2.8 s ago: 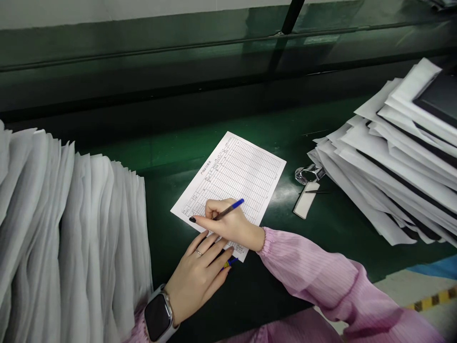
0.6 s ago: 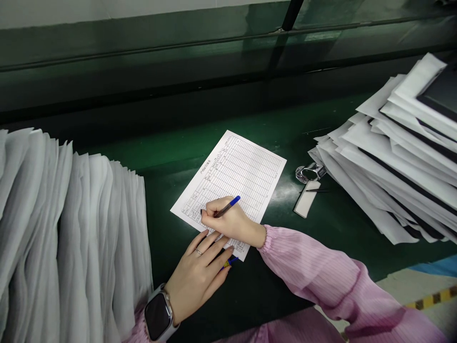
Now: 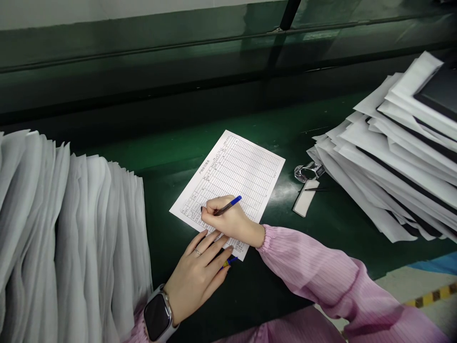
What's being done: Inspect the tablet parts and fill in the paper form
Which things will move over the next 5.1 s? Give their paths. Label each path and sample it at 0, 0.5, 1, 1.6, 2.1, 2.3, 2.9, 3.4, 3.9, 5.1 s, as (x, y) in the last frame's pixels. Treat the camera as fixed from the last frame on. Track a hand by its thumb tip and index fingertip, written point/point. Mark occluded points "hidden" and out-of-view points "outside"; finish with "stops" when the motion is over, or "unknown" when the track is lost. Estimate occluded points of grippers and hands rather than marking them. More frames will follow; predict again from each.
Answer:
printed paper form: (228, 188) (228, 188) (228, 188) (228, 188) (219, 197) (210, 210) (207, 215) stops
black pen with blue end: (226, 207) (226, 207) (227, 207) (226, 206) (258, 182) (247, 198) (231, 206) (230, 199) (232, 201) (233, 202)
right hand: (204, 212)/(218, 224) (204, 213)/(218, 224) (205, 212)/(219, 223) (206, 213)/(220, 223) (232, 180)/(242, 193) (219, 196)/(229, 209) (202, 205)/(218, 217) (202, 201)/(216, 213) stops

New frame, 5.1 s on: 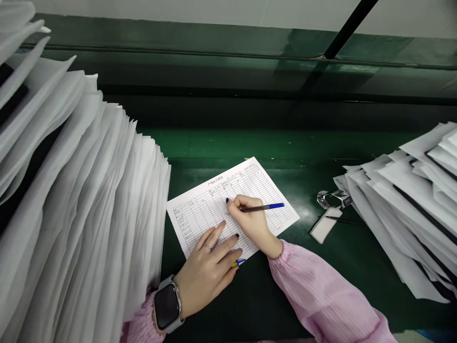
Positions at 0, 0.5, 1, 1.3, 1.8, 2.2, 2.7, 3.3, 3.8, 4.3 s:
black pen with blue end: (257, 209) (252, 211) (255, 206) (253, 192) (251, 197) (248, 197) (245, 198) (255, 200) (258, 227) (270, 234)
right hand: (228, 201)/(240, 217) (225, 204)/(237, 219) (227, 200)/(237, 215) (226, 189)/(235, 203) (220, 191)/(230, 204) (220, 191)/(231, 205) (219, 193)/(229, 207) (226, 191)/(233, 204) (235, 219)/(230, 213) (245, 228)/(242, 218)

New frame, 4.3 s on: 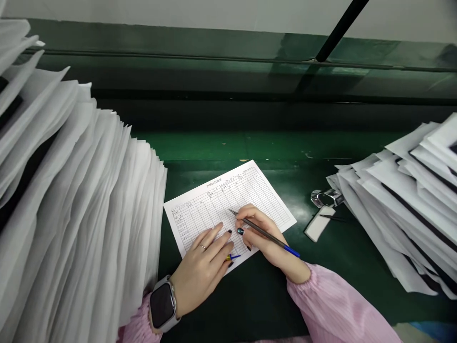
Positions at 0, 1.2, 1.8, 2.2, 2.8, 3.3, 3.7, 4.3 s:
black pen with blue end: (265, 233) (241, 279) (236, 280) (243, 283) (248, 281) (243, 282) (241, 282) (245, 279)
blue and yellow pen cap: (233, 257) (196, 236) (198, 238) (202, 236) (198, 234) stops
left hand: (225, 258)/(236, 247) (216, 236)/(212, 238) (217, 238)/(213, 241) (216, 238)/(211, 244) (212, 234)/(211, 239) stops
right hand: (241, 229)/(237, 219) (229, 271)/(220, 268) (220, 278)/(219, 271) (228, 278)/(217, 278) (232, 276)/(221, 272) (228, 272)/(219, 270) (229, 271)/(221, 270) (229, 275)/(221, 273)

